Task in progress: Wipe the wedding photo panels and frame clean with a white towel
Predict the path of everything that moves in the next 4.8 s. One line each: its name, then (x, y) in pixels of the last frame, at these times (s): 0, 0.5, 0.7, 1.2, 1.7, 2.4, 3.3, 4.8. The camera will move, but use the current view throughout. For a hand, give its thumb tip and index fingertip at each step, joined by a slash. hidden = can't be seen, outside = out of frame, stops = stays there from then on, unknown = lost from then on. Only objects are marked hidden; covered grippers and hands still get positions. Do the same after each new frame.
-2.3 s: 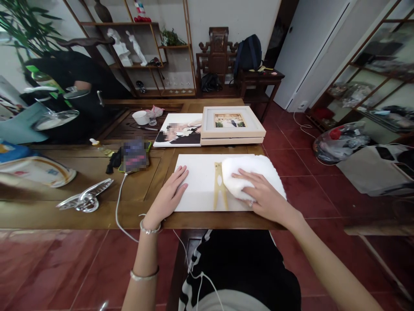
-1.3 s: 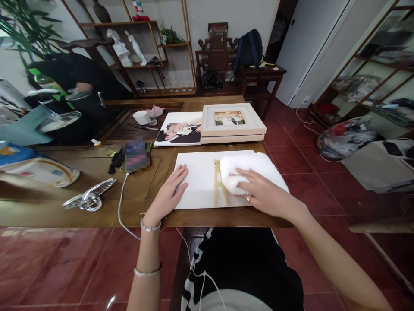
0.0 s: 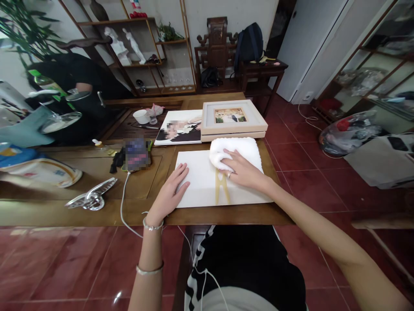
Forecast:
fluffy white towel: (236, 156) (236, 197) (232, 177) (226, 164) (224, 185) (217, 188) (199, 183) (251, 156)
right hand: (224, 171)/(216, 167) (226, 226)/(216, 223) (225, 199)/(212, 195) (215, 186)/(206, 182) (213, 212)/(204, 208) (203, 214)/(197, 212) (193, 209)/(186, 209) (252, 168)/(237, 166)

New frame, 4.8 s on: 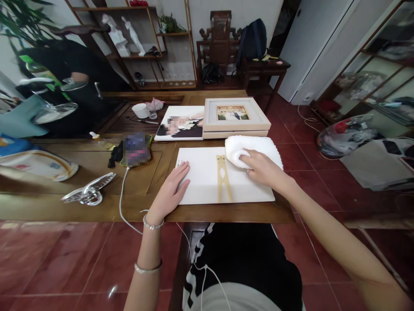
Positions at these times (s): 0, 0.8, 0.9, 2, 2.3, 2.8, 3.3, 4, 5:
fluffy white towel: (254, 155) (256, 171) (254, 160) (252, 154) (254, 159) (265, 195) (247, 151) (251, 196) (229, 201)
right hand: (254, 167)/(240, 164) (253, 189)/(245, 190) (246, 177)/(240, 176) (242, 166)/(239, 167) (248, 173)/(244, 176) (263, 216)/(257, 223) (234, 160)/(230, 159) (249, 220)/(242, 222) (223, 228)/(210, 223)

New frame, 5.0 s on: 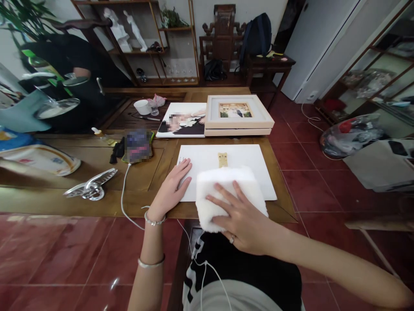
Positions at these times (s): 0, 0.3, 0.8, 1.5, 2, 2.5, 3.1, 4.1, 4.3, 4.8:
fluffy white towel: (230, 199) (227, 169) (219, 174) (222, 157) (208, 196) (221, 165) (206, 150) (272, 196) (264, 177) (255, 153)
left hand: (192, 178)/(196, 164) (192, 178)/(196, 164) (190, 178)/(195, 163) (191, 179)/(196, 164) (182, 180)/(194, 161) (193, 180)/(199, 169) stops
right hand: (224, 226)/(211, 221) (215, 180)/(209, 168) (210, 198)/(198, 193) (210, 174)/(200, 166) (205, 225)/(192, 226) (224, 173)/(215, 170) (210, 160)/(193, 162) (289, 220)/(257, 216) (279, 200)/(251, 194) (262, 170)/(242, 165)

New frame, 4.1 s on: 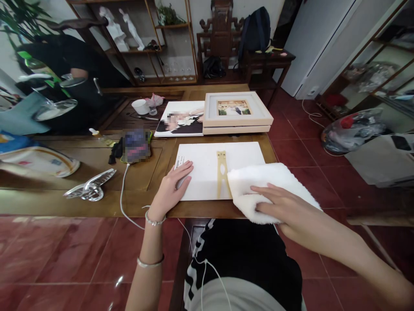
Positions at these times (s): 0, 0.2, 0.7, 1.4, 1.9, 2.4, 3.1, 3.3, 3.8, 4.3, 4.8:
fluffy white towel: (270, 194) (262, 175) (253, 151) (254, 160) (257, 169) (257, 173) (264, 187) (261, 180) (239, 152) (241, 193) (230, 152)
right hand: (288, 217)/(255, 214) (278, 197)/(250, 192) (261, 167)/(240, 163) (257, 179)/(239, 174) (254, 190)/(242, 190) (250, 193)/(246, 193) (260, 211)/(259, 217) (256, 202)/(257, 209) (226, 165)/(219, 164) (229, 221)/(226, 220) (215, 168)/(211, 165)

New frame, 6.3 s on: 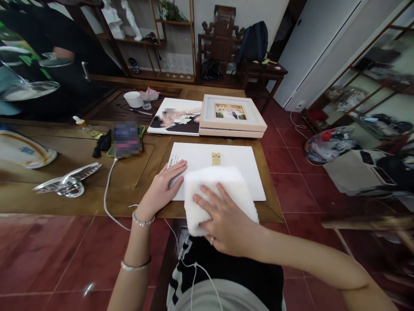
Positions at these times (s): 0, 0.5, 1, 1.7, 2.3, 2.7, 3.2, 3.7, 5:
fluffy white towel: (219, 199) (220, 157) (202, 169) (210, 167) (202, 152) (242, 149) (257, 200) (246, 157) (249, 159)
left hand: (185, 178)/(191, 167) (186, 178)/(191, 167) (176, 179)/(180, 152) (178, 173)/(187, 161) (183, 175)/(189, 169) (184, 177)/(188, 165) unknown
right hand: (206, 233)/(202, 227) (206, 173)/(204, 170) (191, 196)/(186, 193) (201, 174)/(205, 175) (201, 163)/(184, 164) (244, 161)/(231, 161) (272, 222)/(246, 226) (239, 174)/(237, 177) (239, 175)/(236, 179)

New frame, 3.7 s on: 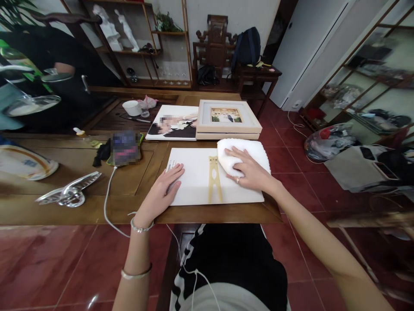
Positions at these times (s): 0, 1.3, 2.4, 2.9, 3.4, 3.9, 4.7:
fluffy white towel: (243, 159) (245, 161) (232, 160) (235, 189) (220, 158) (219, 200) (213, 197)
right hand: (236, 176)/(235, 179) (237, 177)/(234, 181) (220, 177)/(217, 180) (231, 215)/(226, 220) (204, 173)/(201, 171) (205, 229)/(202, 227) (197, 225)/(194, 221)

